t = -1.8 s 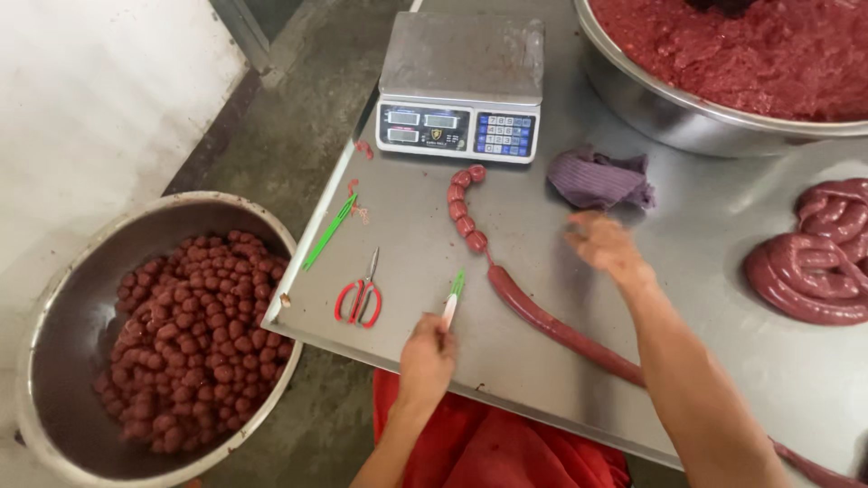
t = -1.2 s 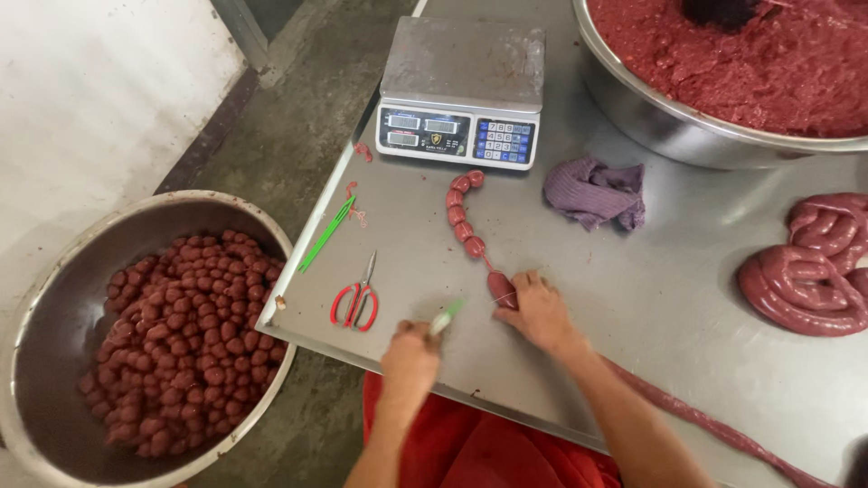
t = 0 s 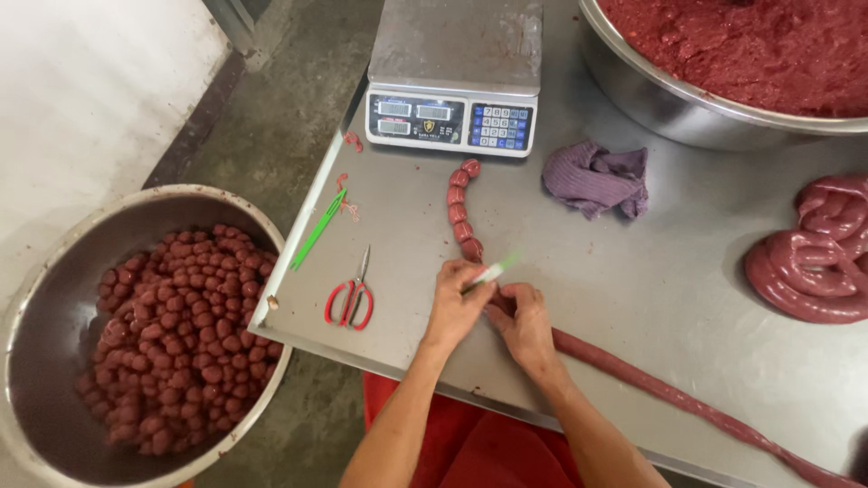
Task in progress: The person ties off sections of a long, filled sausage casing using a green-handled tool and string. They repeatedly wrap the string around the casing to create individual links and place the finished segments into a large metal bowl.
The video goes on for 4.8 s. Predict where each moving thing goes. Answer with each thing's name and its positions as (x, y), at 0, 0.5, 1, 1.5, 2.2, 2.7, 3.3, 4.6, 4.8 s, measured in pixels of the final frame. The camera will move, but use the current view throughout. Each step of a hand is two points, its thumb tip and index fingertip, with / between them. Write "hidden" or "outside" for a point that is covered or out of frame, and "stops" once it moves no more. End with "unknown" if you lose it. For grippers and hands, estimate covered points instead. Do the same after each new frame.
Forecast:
green netting needle wound with white string: (486, 277) (511, 354) (409, 291) (546, 270) (505, 290) (503, 353) (401, 361) (671, 335) (618, 313)
chain of tied sausage links: (458, 216) (464, 223) (465, 241) (470, 228) (470, 236) (471, 244) (474, 248) stops
long filled sausage casing: (651, 385) (651, 377) (664, 403) (679, 400) (674, 399) (676, 398) (696, 409) (688, 429) (692, 420)
left hand: (492, 281)/(489, 264) (507, 367)/(516, 368) (414, 301)/(411, 282) (536, 279)/(523, 262) (506, 310)/(505, 288) (496, 370)/(501, 356) (403, 380)/(403, 361) (636, 349)/(632, 334) (581, 358)/(598, 327)
right hand: (492, 306)/(505, 292) (492, 299)/(508, 294) (500, 296)/(505, 295) (510, 338)/(515, 312) (514, 331)/(516, 315) (505, 329)/(514, 320) (543, 342)/(554, 325) (510, 391)/(502, 365) (520, 380)/(514, 347)

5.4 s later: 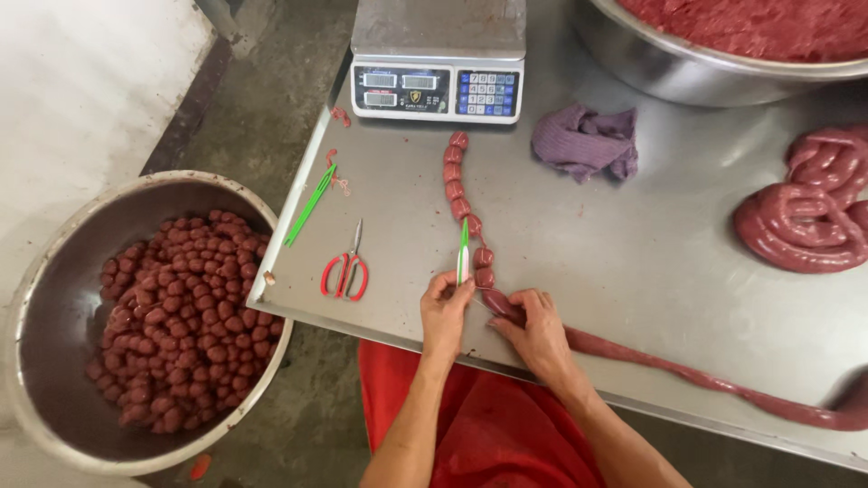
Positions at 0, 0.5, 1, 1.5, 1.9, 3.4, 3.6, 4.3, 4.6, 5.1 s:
green netting needle wound with white string: (462, 263) (348, 477) (404, 302) (555, 274) (513, 278) (477, 345) (481, 338) (503, 305) (537, 316) (502, 446)
chain of tied sausage links: (467, 220) (465, 229) (468, 224) (467, 225) (472, 224) (473, 225) (475, 217) (475, 225) (472, 227) (484, 241)
long filled sausage casing: (685, 371) (686, 370) (709, 370) (742, 385) (741, 387) (749, 383) (759, 381) (765, 381) (761, 384) (756, 380)
left hand: (470, 279)/(470, 273) (381, 474)/(393, 444) (383, 344)/(389, 312) (544, 266)/(528, 256) (505, 309)/(514, 289) (457, 358)/(465, 326) (523, 314)/(534, 279) (513, 311)/(524, 299) (544, 324)/(544, 302) (513, 451)/(528, 428)
right hand: (495, 319)/(512, 299) (495, 314)/(507, 306) (533, 298)/(538, 286) (518, 325)/(522, 305) (527, 333)/(526, 311) (552, 325)/(562, 306) (550, 323)/(554, 307) (552, 350)/(544, 327) (556, 343)/(552, 322) (528, 346)/(545, 334)

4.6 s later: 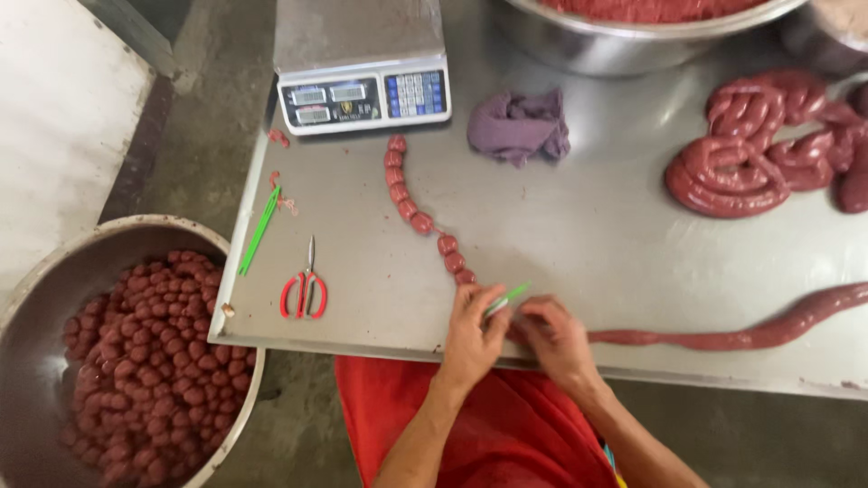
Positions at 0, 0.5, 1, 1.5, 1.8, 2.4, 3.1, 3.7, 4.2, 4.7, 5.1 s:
green netting needle wound with white string: (496, 305) (459, 433) (284, 429) (397, 351) (331, 388) (549, 249) (405, 261) (420, 244) (371, 320) (328, 387) (297, 435)
chain of tied sausage links: (427, 226) (442, 238) (443, 234) (444, 226) (446, 232) (433, 188) (436, 201) (433, 201) (434, 202) (437, 197) (445, 205)
long filled sausage casing: (712, 340) (708, 337) (719, 339) (730, 336) (727, 338) (717, 307) (690, 323) (688, 314) (686, 309) (696, 322) (695, 326)
left hand: (505, 312)/(502, 290) (469, 436)/(485, 413) (336, 407)/(369, 373) (402, 369)/(399, 348) (340, 409)/(343, 391) (457, 203)/(460, 182) (373, 284)/(384, 262) (434, 259)/(437, 259) (340, 331)/(338, 340) (66, 369)/(91, 370) (286, 447)/(293, 447)
right hand: (522, 329)/(516, 309) (497, 335)/(511, 321) (497, 309)/(502, 311) (534, 314)/(544, 292) (539, 314)/(545, 294) (480, 305)/(486, 287) (512, 313)/(500, 294) (477, 317)/(491, 294) (477, 306)/(491, 294) (487, 279)/(502, 278) (505, 288)/(502, 301)

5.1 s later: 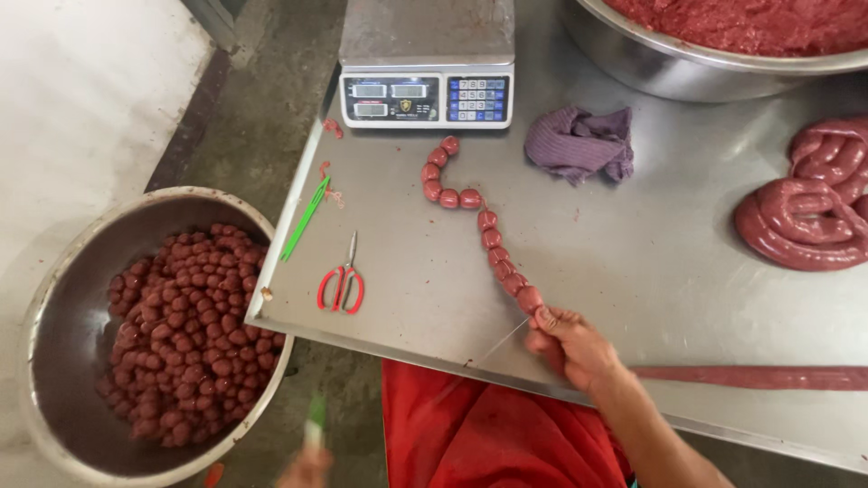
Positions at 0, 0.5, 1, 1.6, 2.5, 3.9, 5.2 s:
green netting needle wound with white string: (313, 431) (489, 287) (210, 353) (422, 287) (422, 287) (422, 287) (499, 309)
chain of tied sausage links: (486, 218) (486, 229) (492, 217) (492, 207) (492, 210) (493, 209) (467, 232)
long filled sausage casing: (746, 377) (756, 385) (753, 373) (662, 359) (733, 363) (742, 364) (752, 395)
left hand: (302, 442)/(309, 443) (492, 311)/(484, 290) (252, 369)/(277, 365) (346, 267)/(342, 261) (473, 292)/(478, 280) (373, 228)/(373, 213) (494, 326)/(499, 311)
right hand: (540, 310)/(535, 323) (535, 324)/(535, 317) (568, 298)/(559, 297) (537, 305)/(533, 315) (536, 312)/(532, 322) (535, 313)/(530, 323) (537, 323)/(530, 317)

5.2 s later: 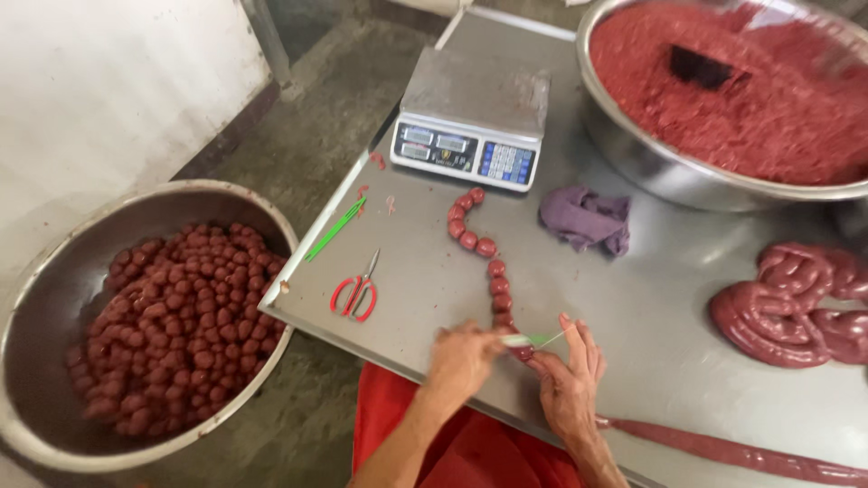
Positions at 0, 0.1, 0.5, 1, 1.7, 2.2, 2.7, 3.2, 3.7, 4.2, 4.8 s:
green netting needle wound with white string: (513, 340) (549, 341) (589, 404) (625, 480) (218, 307) (528, 384) (492, 422) (216, 275) (417, 293) stops
red-handled scissors: (361, 287) (361, 287) (361, 287) (361, 287) (361, 287) (361, 287) (361, 287) (361, 287) (363, 284) (508, 418) (392, 326)
chain of tied sausage links: (495, 267) (496, 267) (503, 271) (506, 271) (512, 267) (510, 274) (522, 285) (516, 283) (506, 266) (519, 272) (500, 271)
long filled sausage casing: (732, 453) (748, 446) (750, 452) (754, 443) (752, 455) (735, 443) (755, 448) (705, 450) (570, 414) (741, 457) (657, 438)
left hand: (508, 353)/(514, 340) (531, 358)/(538, 336) (558, 386)/(556, 381) (609, 476)/(613, 454) (265, 336)/(293, 340) (521, 395)/(527, 383) (513, 436)/(518, 438) (275, 295)/(293, 316) (361, 291)/(348, 279) (503, 432)/(518, 409) (392, 335)/(394, 329)
right hand: (544, 360)/(538, 353) (550, 351)/(548, 348) (557, 358)/(552, 353) (578, 353)/(561, 358) (558, 350)/(548, 362) (582, 416)/(607, 379) (562, 384)/(560, 398) (554, 378)/(567, 382) (561, 374)/(549, 369) (566, 391)/(552, 378) (560, 324)/(564, 299)

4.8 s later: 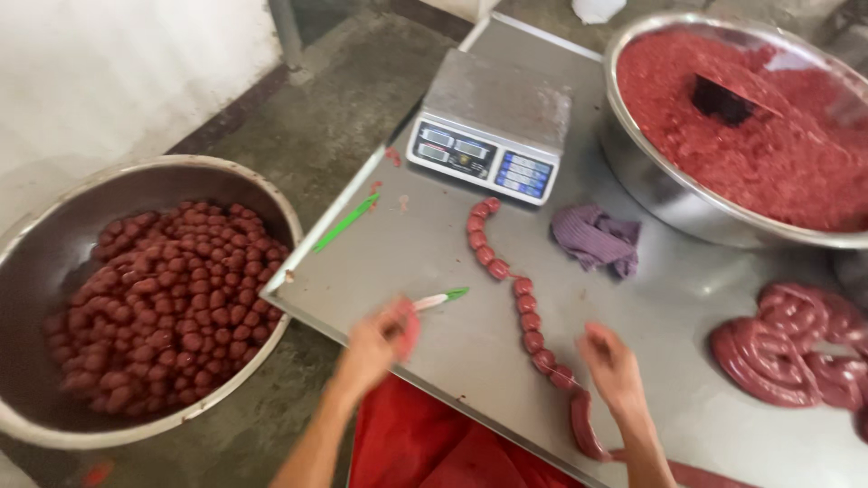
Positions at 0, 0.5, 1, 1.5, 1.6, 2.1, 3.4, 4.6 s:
green netting needle wound with white string: (431, 301) (431, 301) (431, 301) (431, 301) (431, 301) (431, 301) (431, 301) (555, 244)
red-handled scissors: (407, 325) (359, 276) (377, 274) (365, 278) stops
chain of tied sausage links: (521, 285) (484, 284) (184, 262) hidden hidden hidden hidden hidden
long filled sausage casing: (665, 470) (665, 470) (665, 470) (665, 470) (575, 401) (637, 419) (623, 398) (697, 411)
left hand: (411, 334)/(412, 327) (357, 287)/(354, 278) (358, 283)/(357, 274) (608, 404)/(610, 394) (608, 412)/(611, 406) (510, 331)/(514, 317) (734, 436)/(746, 419) (561, 257)/(579, 222)
right hand: (576, 345)/(582, 321) (470, 259)/(465, 260) (494, 320)/(487, 292) (610, 415)/(611, 398) (621, 419)/(624, 403) (616, 428)/(644, 425) (685, 467)/(692, 467) (547, 286)/(536, 282)

